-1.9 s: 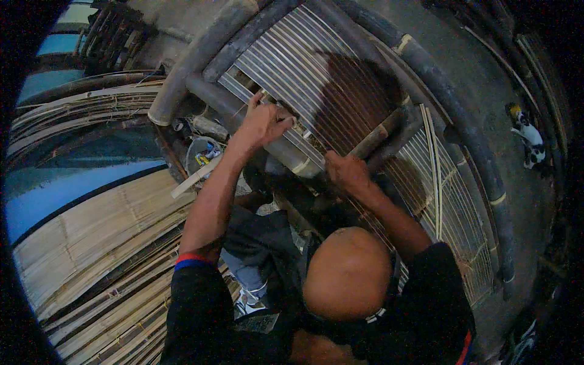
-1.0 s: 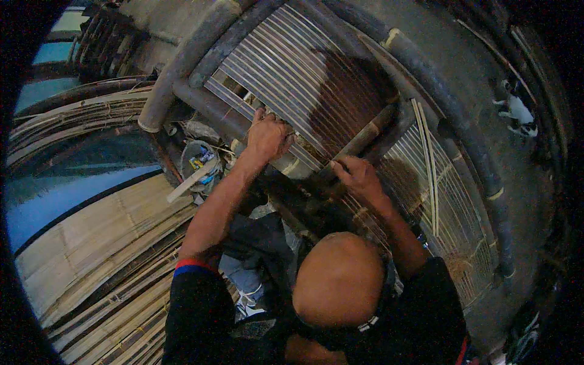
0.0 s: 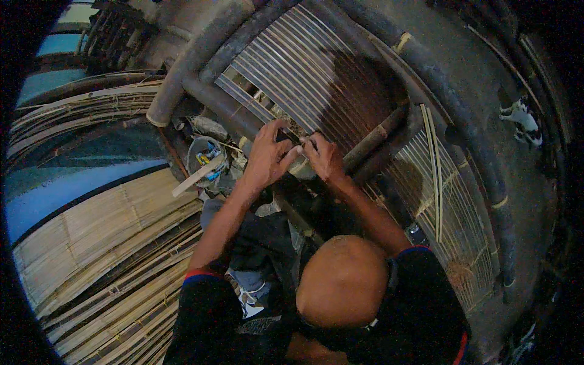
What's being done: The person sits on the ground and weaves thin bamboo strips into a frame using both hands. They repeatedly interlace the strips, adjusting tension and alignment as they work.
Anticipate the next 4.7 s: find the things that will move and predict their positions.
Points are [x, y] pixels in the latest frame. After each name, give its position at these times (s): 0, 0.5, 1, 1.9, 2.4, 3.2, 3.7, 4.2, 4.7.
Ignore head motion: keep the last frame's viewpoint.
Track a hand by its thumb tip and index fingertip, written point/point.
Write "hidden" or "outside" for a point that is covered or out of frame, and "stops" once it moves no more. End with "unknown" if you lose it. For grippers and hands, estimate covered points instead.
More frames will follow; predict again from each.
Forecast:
thin brown binding strand: [302, 142] [247, 171] [236, 215] [314, 140] [299, 173] [317, 158] [319, 151] [326, 180] [281, 154]
left hand: [300, 151]/[293, 144] [158, 176]/[187, 138] [84, 273]/[74, 260] [306, 152]/[301, 135] [312, 160]/[313, 152] [286, 132]/[292, 110] [292, 133]/[288, 114] [302, 149]/[302, 128] [299, 143]/[301, 126]
right hand: [303, 145]/[307, 136] [271, 192]/[270, 165] [285, 182]/[286, 157] [331, 134]/[322, 137] [312, 134]/[311, 146] [335, 159]/[335, 157] [334, 160]/[334, 157] [355, 154]/[349, 161] [272, 164]/[274, 167]

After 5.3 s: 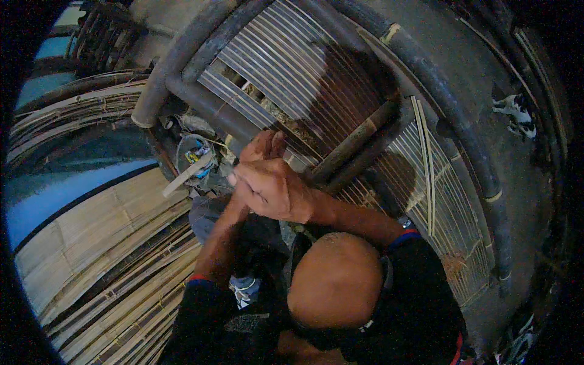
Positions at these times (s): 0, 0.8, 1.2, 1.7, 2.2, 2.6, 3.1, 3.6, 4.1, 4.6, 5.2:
thin brown binding strand: [251, 160] [287, 130] [293, 132] [302, 139] [293, 138] [270, 131] [215, 199] [224, 213] [293, 164] [296, 136] [293, 141]
left hand: [282, 143]/[279, 144] [297, 117]/[279, 116] [296, 123]/[285, 118] [292, 127]/[288, 123] [296, 138]/[293, 130] [261, 129]/[279, 129] [94, 234]/[92, 206] [110, 302]/[108, 303] [277, 147]/[273, 126] [296, 146]/[295, 126] [296, 166]/[299, 154]
right hand: [235, 183]/[237, 175] [288, 120]/[280, 127] [289, 136]/[293, 138] [307, 148]/[307, 150] [294, 136]/[291, 144] [275, 134]/[284, 112] [251, 202]/[246, 180] [267, 175]/[268, 156] [297, 176]/[302, 177] [312, 125]/[305, 135] [286, 133]/[287, 129]

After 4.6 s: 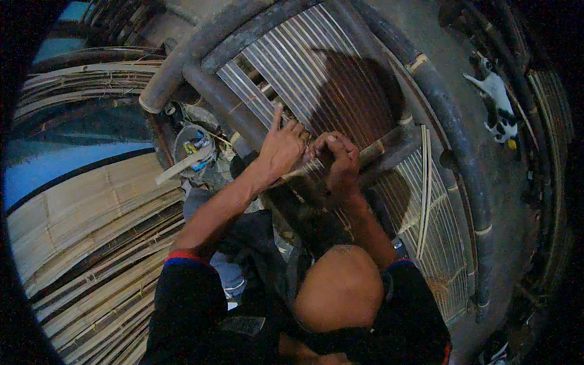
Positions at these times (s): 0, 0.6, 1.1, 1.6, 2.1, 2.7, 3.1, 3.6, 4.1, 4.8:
thin brown binding strand: hidden hidden [242, 105] [264, 90] [261, 88] [265, 91] [270, 93] [274, 96] [268, 100] [153, 127]
left hand: [308, 155]/[310, 135] [305, 175]/[309, 164] [239, 185]/[252, 163] [267, 98]/[262, 89] [266, 68]/[252, 79] [280, 76]/[256, 84] [274, 81]/[260, 85] [268, 87]/[265, 87] [272, 97]/[265, 92] [52, 200]/[53, 167]
right hand: [331, 140]/[323, 148] [308, 143]/[309, 139] [255, 108]/[259, 104] [272, 86]/[269, 95] [259, 97]/[258, 96] [260, 81]/[254, 82] [263, 104]/[267, 104] [279, 106]/[280, 112] [267, 107]/[269, 103] [211, 171]/[210, 137]

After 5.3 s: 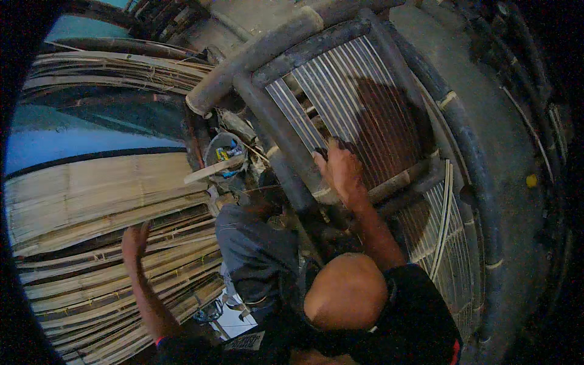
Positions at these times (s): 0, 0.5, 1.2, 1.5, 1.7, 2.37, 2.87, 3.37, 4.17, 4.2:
thin brown binding strand: [251, 190] [312, 118] [308, 118] [314, 112] [330, 155] [335, 171] [351, 163] [317, 114] [316, 115] [313, 117]
left hand: [143, 222]/[139, 230] [305, 121]/[307, 98] [307, 133]/[311, 122] [305, 129]/[311, 117] [289, 109]/[300, 90] [290, 111]/[299, 96] [298, 116]/[304, 100] [312, 92]/[302, 96] [320, 109]/[304, 109] [318, 109]/[303, 109]
right hand: [314, 154]/[326, 146] [322, 122]/[312, 120] [311, 105]/[307, 118] [322, 105]/[315, 108] [348, 155]/[346, 154] [346, 190]/[348, 190] [403, 166]/[392, 179] [326, 128]/[326, 122] [305, 111]/[301, 113] [302, 117]/[301, 120]

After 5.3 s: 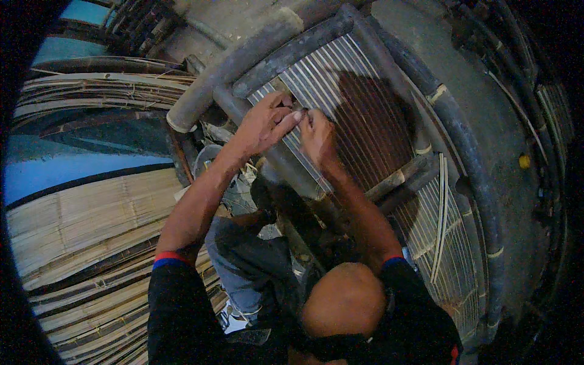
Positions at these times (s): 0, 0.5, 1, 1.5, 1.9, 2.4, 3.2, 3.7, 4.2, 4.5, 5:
thin brown binding strand: hidden hidden hidden hidden hidden hidden [352, 208] [344, 170] [336, 186] [337, 180] [328, 167]
thin brown binding strand: [303, 113] [190, 174] [246, 196] [293, 120] [302, 119] [298, 125] [278, 136] stops
left hand: [293, 116]/[291, 116] [75, 187]/[84, 152] [149, 230]/[144, 233] [296, 132]/[294, 112] [302, 136]/[301, 124] [287, 147]/[286, 134] [324, 170]/[324, 160] [338, 152]/[326, 155] [324, 158]/[319, 153] [323, 158]/[320, 152] [338, 157]/[320, 156]
right hand: [297, 116]/[300, 115] [243, 187]/[245, 150] [310, 160]/[322, 143] [311, 124]/[302, 123] [309, 116]/[308, 131] [316, 120]/[314, 120] [396, 177]/[391, 184] [356, 181]/[359, 172] [342, 223]/[355, 204] [347, 205]/[352, 197] [330, 155]/[324, 166]

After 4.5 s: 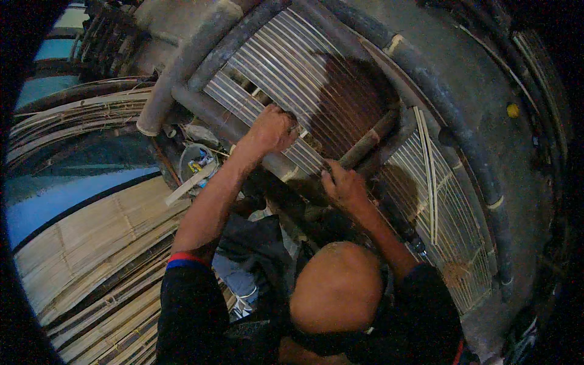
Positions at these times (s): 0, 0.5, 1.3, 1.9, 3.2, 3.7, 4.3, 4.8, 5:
thin brown binding strand: [312, 151] [300, 139] [312, 144] [307, 143] [266, 185] [309, 136] [310, 151] [320, 155] [319, 155]
left hand: [294, 131]/[291, 126] [309, 128]/[292, 131] [301, 138]/[297, 130] [304, 146]/[304, 139] [203, 191]/[197, 186] [303, 151]/[296, 135] [313, 168]/[313, 157] [282, 138]/[293, 115] [286, 140]/[295, 115]
right hand: [326, 174]/[331, 166] [301, 127]/[295, 139] [320, 158]/[328, 157] [306, 146]/[301, 147] [315, 181]/[319, 177] [325, 132]/[315, 134] [318, 149]/[315, 159] [330, 157]/[331, 156] [329, 160]/[330, 158]

